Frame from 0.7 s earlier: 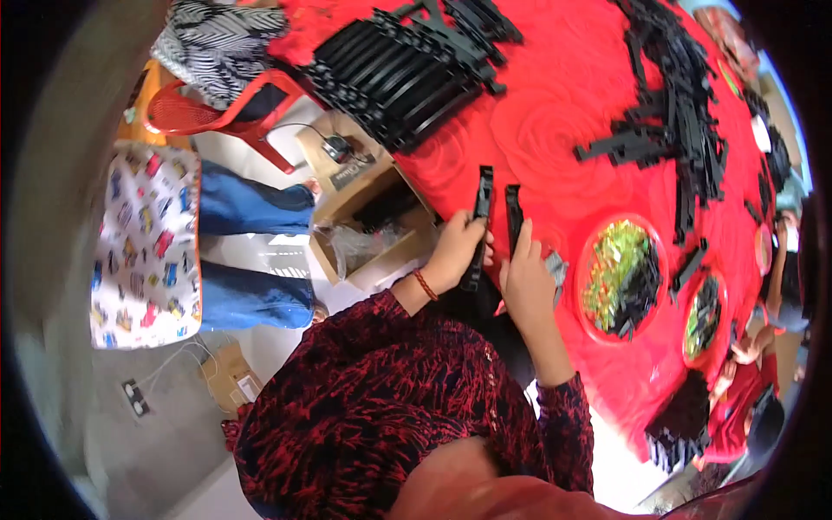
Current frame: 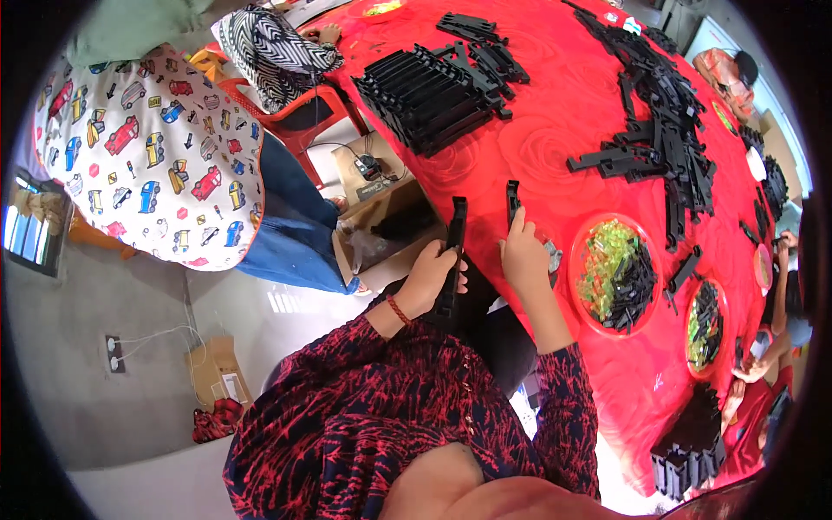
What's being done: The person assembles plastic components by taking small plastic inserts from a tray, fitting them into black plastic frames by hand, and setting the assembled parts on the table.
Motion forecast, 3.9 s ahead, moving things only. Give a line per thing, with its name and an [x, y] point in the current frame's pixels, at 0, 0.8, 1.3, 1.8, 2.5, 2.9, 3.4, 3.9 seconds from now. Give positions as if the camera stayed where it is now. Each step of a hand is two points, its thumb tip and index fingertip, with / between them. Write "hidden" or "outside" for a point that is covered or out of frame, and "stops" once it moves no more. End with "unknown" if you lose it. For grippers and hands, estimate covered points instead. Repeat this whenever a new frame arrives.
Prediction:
black plastic frame with insert: [454, 253] [467, 273] [474, 282] [467, 262] [513, 297] [515, 318] [499, 309] [498, 303]
left hand: [456, 249]/[458, 253] [471, 272]/[475, 274] [475, 283]/[478, 285] [461, 265]/[467, 264] [510, 306]/[510, 307] [506, 325]/[510, 318] [494, 319]/[499, 314] [489, 320]/[494, 316]
right hand: [506, 239]/[527, 209] [508, 242]/[542, 223] [515, 278]/[536, 265] [461, 289]/[458, 275] [465, 353]/[477, 335] [469, 361]/[476, 344] [457, 359]/[462, 345] [452, 359]/[456, 346]

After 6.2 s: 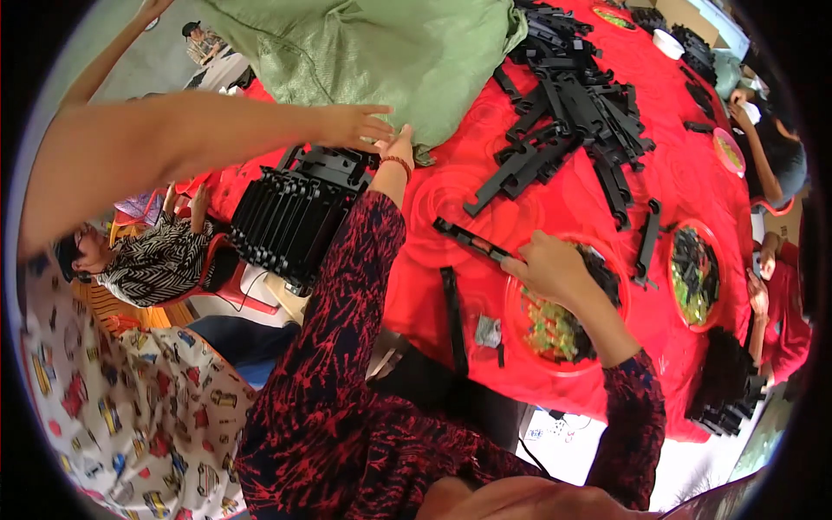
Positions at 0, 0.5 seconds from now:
black plastic frame with insert: [487, 250] [507, 238]
green woven sack: [377, 62] [412, 69]
left hand: [384, 125]/[389, 141] [446, 78]/[442, 96]
right hand: [511, 251]/[530, 256] [473, 83]/[469, 99]

